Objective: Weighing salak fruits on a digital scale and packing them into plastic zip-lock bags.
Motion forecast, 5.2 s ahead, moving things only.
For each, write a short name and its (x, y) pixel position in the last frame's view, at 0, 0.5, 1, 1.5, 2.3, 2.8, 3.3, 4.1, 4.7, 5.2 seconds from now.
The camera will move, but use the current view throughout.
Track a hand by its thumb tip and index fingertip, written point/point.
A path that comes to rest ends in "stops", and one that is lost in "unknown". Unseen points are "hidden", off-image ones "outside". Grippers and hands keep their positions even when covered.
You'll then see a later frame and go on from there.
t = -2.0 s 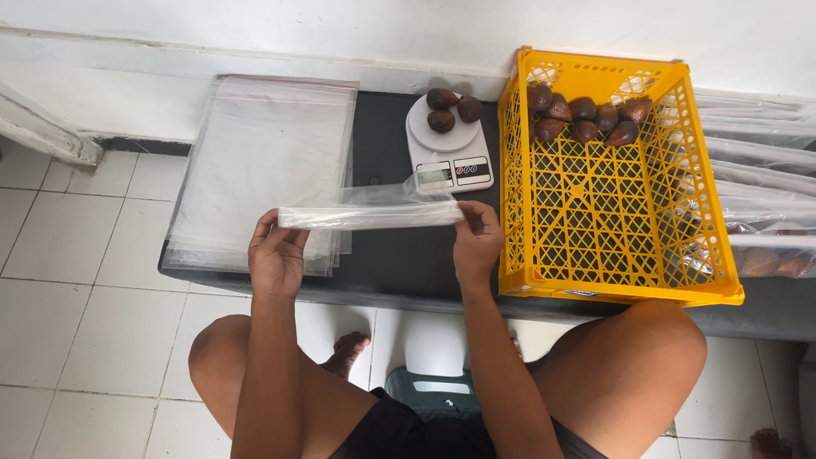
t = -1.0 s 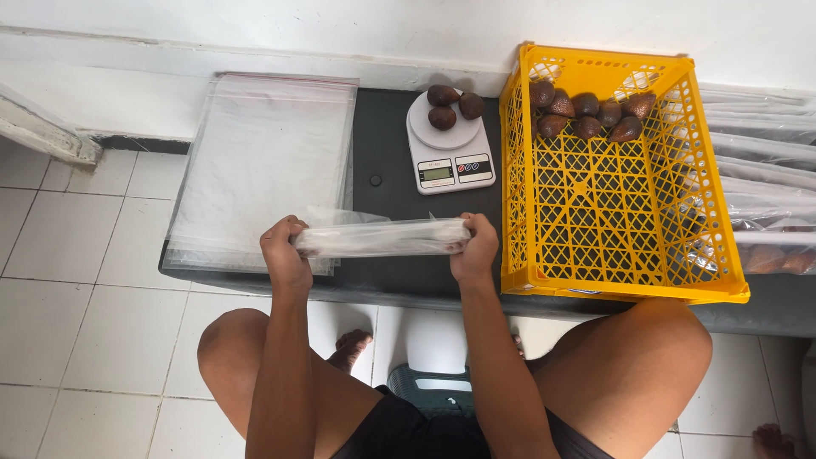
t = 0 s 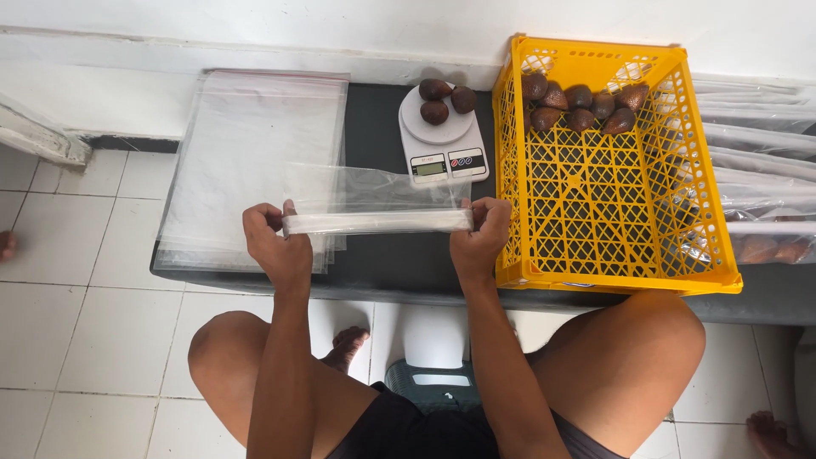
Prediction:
clear plastic zip-lock bag: (379, 209) (380, 199) (406, 195) (387, 196) (379, 224) (382, 216) (367, 243) (366, 230) (377, 232) (389, 241)
left hand: (287, 205)/(278, 215) (304, 212)/(281, 206) (346, 223)/(317, 203) (305, 210)/(296, 203) (304, 216)/(299, 231) (313, 225)/(305, 210) (290, 228)/(292, 210) (288, 223)/(286, 201) (298, 207)/(298, 194) (319, 224)/(328, 201)
right hand: (469, 201)/(475, 207) (466, 211)/(471, 196) (489, 195)/(496, 184) (471, 196)/(473, 189) (456, 204)/(457, 217) (457, 212)/(448, 202) (443, 251)/(434, 253) (443, 245)/(445, 237) (453, 257)/(458, 250) (444, 260)/(444, 252)

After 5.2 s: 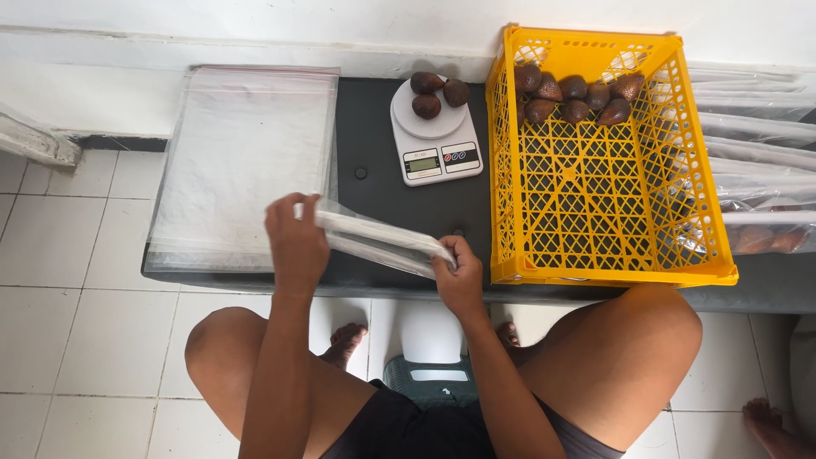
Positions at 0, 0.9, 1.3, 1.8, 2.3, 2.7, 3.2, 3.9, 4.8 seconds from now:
clear plastic zip-lock bag: (380, 238) (396, 235) (390, 216) (388, 228) (391, 224) (397, 225) stops
brown salak fruit: (426, 106) (426, 106) (426, 106) (426, 106) (426, 106) (426, 106) (426, 106) (421, 110) (362, 222)
left hand: (309, 223)/(317, 199) (389, 234)/(388, 225) (315, 208)/(310, 193) (319, 224)/(316, 211) (395, 234)/(388, 232) (369, 235)/(367, 217) (385, 211)/(378, 197) (360, 191)/(357, 179) (339, 210)/(335, 194)
right hand: (436, 257)/(436, 248) (459, 223)/(460, 214) (457, 223)/(465, 210) (453, 222)/(456, 217) (431, 226)/(448, 195) (428, 243)/(429, 208) (430, 220)/(426, 191) (415, 131)/(416, 109) (364, 234)/(361, 221)

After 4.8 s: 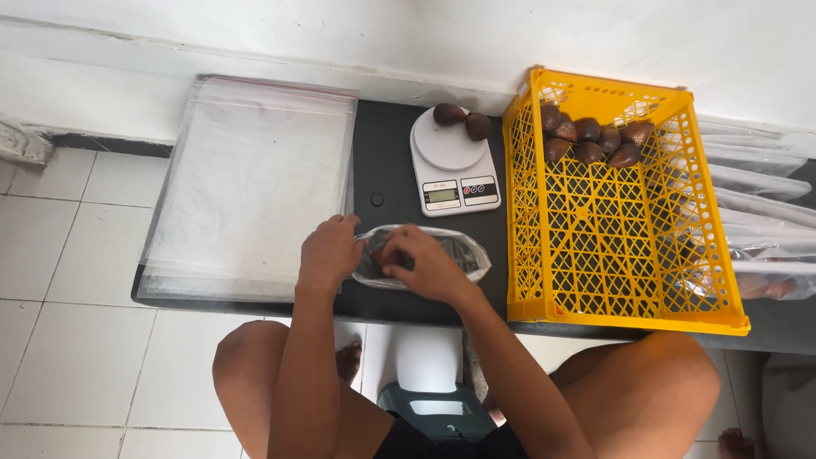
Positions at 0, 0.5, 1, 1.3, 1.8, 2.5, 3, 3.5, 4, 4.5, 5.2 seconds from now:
brown salak fruit: (477, 125) (478, 125) (482, 145) (452, 199) (422, 257) (422, 254) (422, 256) (422, 256) (422, 256) (422, 256) hidden
brown salak fruit: (449, 113) (449, 113) (449, 113) (449, 113) (449, 113) (449, 113) (449, 113) (449, 113) (457, 117) (459, 133) (460, 250)
left hand: (361, 243)/(356, 225) (368, 241)/(364, 222) (367, 239)/(365, 224) (386, 232)/(388, 229) (397, 258)/(400, 260) (411, 262)/(407, 258) (418, 240)/(408, 246) (427, 204)/(438, 184) (445, 145)/(456, 111) (448, 145)/(455, 129) (455, 265)/(448, 257)
right hand: (389, 270)/(387, 256) (459, 143)/(478, 114) (478, 150)/(498, 142) (467, 202)/(460, 197) (443, 266)/(428, 247) (441, 272)/(439, 258) (545, 233)/(544, 225) (528, 246)/(530, 244) (533, 243)/(536, 245) (527, 242)/(527, 241) (525, 243)/(525, 243)

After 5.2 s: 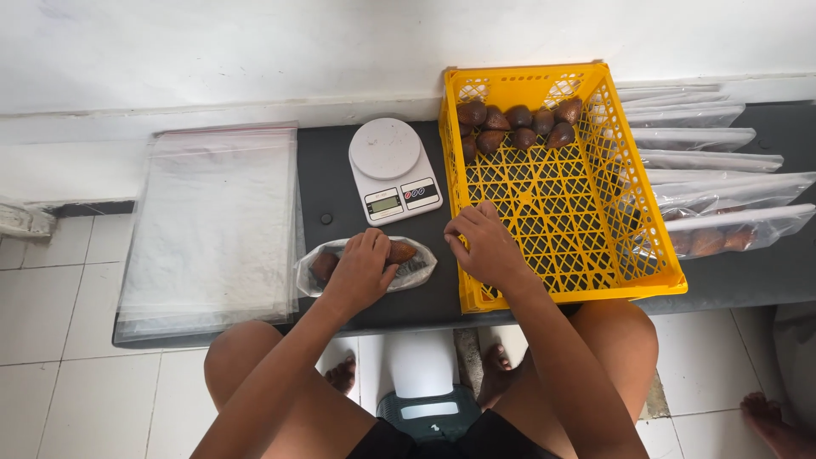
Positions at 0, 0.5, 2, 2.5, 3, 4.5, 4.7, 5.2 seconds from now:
clear plastic zip-lock bag: (366, 265) (366, 265) (361, 275) (355, 276) (346, 288) (344, 279) (347, 276) (336, 274)
brown salak fruit: (325, 266) (325, 266) (328, 274) (321, 280) (314, 290) (310, 281) (311, 284) (308, 277)
brown salak fruit: hidden hidden (357, 269) (353, 276) (344, 289) (338, 281) (344, 280) (340, 273)
brown salak fruit: (399, 252) (400, 264) (388, 271) (387, 276) (377, 291) (373, 278) (377, 278) (374, 268)
left hand: (395, 267)/(384, 261) (401, 271)/(387, 260) (303, 298)/(306, 284) (286, 283)/(295, 275) (294, 293)/(294, 283) (281, 270)/(283, 268) (291, 278)/(288, 273) (246, 285)/(250, 276)
right hand: (447, 236)/(448, 235) (446, 235)/(446, 237) (426, 251)/(410, 259) (423, 255)/(418, 254) (405, 274)/(403, 267) (400, 271)/(405, 263) (410, 267)/(410, 259) (423, 254)/(415, 236)

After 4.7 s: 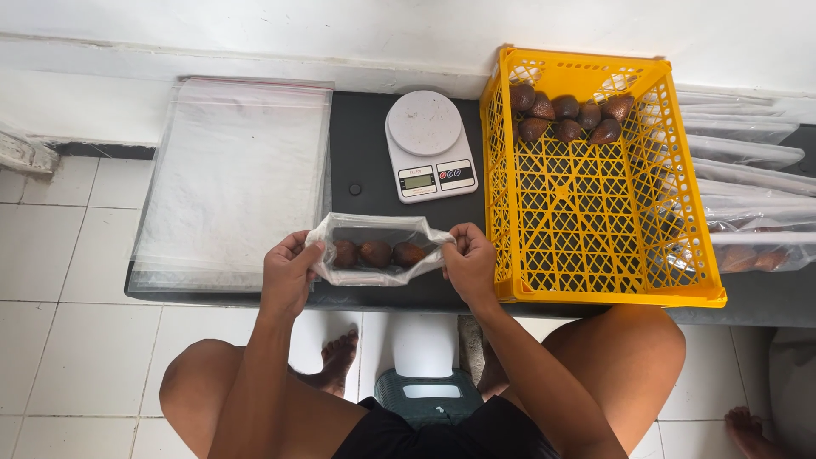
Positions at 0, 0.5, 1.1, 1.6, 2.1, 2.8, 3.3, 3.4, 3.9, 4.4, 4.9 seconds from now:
clear plastic zip-lock bag: (379, 250) (370, 247) (373, 232) (375, 233) (376, 238) (374, 235) (377, 229) (379, 232) (377, 240) (374, 238) (376, 228)
brown salak fruit: (342, 254) (341, 246) (339, 237) (339, 239) (341, 238) (342, 238) (343, 240) (343, 243) hidden hidden hidden
brown salak fruit: (375, 254) (373, 246) (371, 235) (373, 237) (375, 238) (373, 235) (374, 235) (374, 234) hidden hidden hidden
brown salak fruit: (409, 255) (408, 245) (407, 232) (410, 235) (411, 237) (406, 235) (410, 234) (411, 232) hidden hidden hidden
left hand: (322, 245)/(318, 240) (276, 247)/(281, 238) (288, 238)/(292, 229) (314, 247)/(310, 234) (292, 243)/(293, 238) (288, 233)/(286, 235) (292, 234)/(295, 226) (302, 239)/(299, 231) (280, 249)/(284, 239) (277, 243)/(276, 235) (263, 241)/(279, 233)
right hand: (445, 248)/(447, 240) (460, 237)/(455, 217) (462, 226)/(452, 225) (444, 236)/(447, 224) (457, 232)/(466, 230) (457, 225)/(463, 219) (452, 228)/(457, 219) (449, 233)/(458, 223) (469, 233)/(472, 223) (469, 225)/(475, 215) (479, 216)/(475, 212)

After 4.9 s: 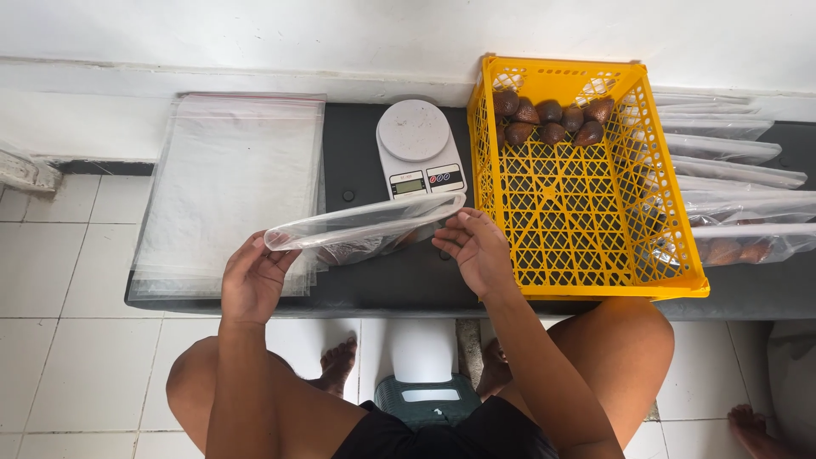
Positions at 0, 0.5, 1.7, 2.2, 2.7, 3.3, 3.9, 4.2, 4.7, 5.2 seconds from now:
clear plastic zip-lock bag: (366, 229) (364, 233) (366, 244) (366, 249) (372, 252) (380, 242) (377, 227) (376, 229) (379, 226) (377, 238)
left hand: (256, 245)/(272, 237) (251, 242)/(267, 235) (266, 257)/(277, 245) (266, 250)/(265, 242) (270, 244)/(278, 243) (258, 231)/(261, 218) (251, 223)/(260, 206) (245, 201)/(254, 208) (262, 213)/(266, 202) (268, 222)/(271, 226)
right hand: (464, 216)/(461, 212) (446, 213)/(451, 201) (459, 228)/(456, 226) (467, 233)/(461, 221) (462, 230)/(455, 224) (499, 188)/(492, 176) (504, 175)/(484, 175) (496, 183)/(480, 174) (492, 178)/(487, 167) (486, 197)/(482, 187)

